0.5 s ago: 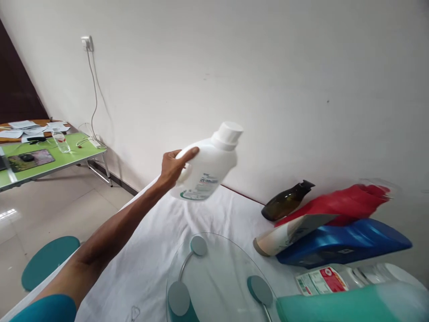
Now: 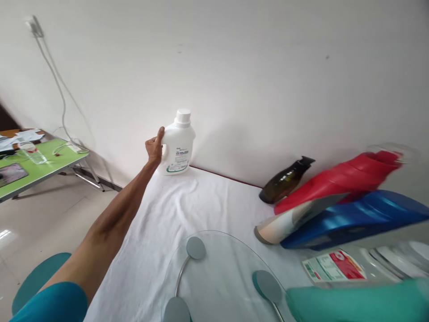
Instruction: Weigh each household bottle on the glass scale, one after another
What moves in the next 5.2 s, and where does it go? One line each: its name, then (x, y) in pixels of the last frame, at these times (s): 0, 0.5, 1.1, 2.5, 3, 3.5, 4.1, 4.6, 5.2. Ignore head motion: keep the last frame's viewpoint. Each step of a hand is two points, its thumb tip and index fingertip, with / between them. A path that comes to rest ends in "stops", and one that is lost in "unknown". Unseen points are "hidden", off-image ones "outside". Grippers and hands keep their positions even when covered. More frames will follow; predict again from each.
beige squeeze tube: (295, 220) (295, 220) (291, 211) (246, 279) outside stops
left hand: (160, 127)/(155, 145) (161, 127)/(155, 132) (298, 239)/(281, 219) outside/(237, 292) unknown

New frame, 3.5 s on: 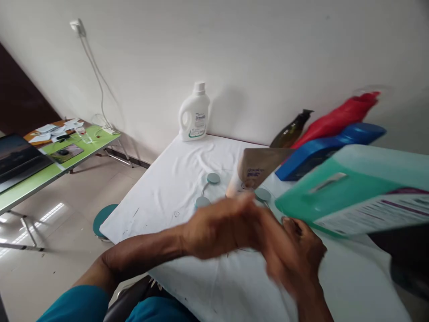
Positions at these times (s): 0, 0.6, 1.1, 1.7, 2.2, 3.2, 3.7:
left hand: (247, 188)/(261, 249) (200, 164)/(195, 182) (201, 166)/(194, 183) (200, 166)/(195, 183) (200, 167)/(195, 183) (202, 170)/(199, 185) (199, 168)/(202, 177)

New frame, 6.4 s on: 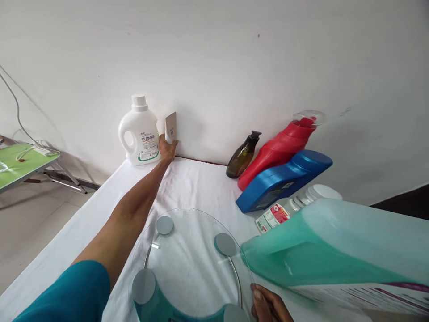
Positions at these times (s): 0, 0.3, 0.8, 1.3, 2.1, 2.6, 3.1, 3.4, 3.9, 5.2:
dark olive pump bottle: (242, 157) (242, 157) (243, 155) (237, 155) (187, 239) (191, 241) (192, 238) stops
left hand: (177, 141)/(169, 136) (183, 135)/(167, 116) (250, 161)/(249, 147) (246, 158)/(238, 149) (201, 261)/(195, 230) (203, 273)/(197, 240) (144, 221)/(151, 214) (143, 210)/(149, 210) (144, 214)/(149, 213) (144, 219)/(148, 218)

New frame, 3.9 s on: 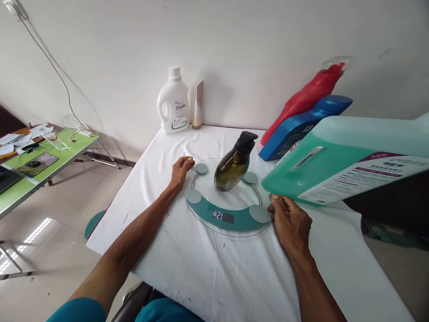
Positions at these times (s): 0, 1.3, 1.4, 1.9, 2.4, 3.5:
left hand: (192, 157)/(193, 160) (193, 160)/(193, 163) (192, 161)/(193, 163) (192, 164)/(191, 165) (193, 164)/(192, 165) (190, 155)/(194, 151)

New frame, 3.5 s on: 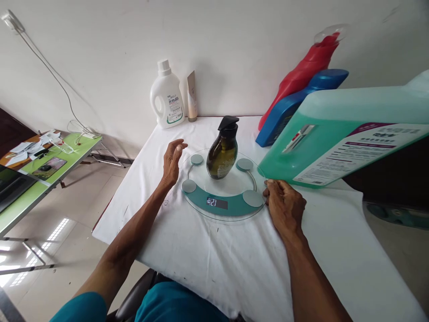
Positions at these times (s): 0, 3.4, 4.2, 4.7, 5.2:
red detergent bottle: (302, 78) (292, 81) (258, 109) (224, 138) (223, 139)
left hand: (179, 145)/(185, 142) (307, 85)/(279, 82) unknown

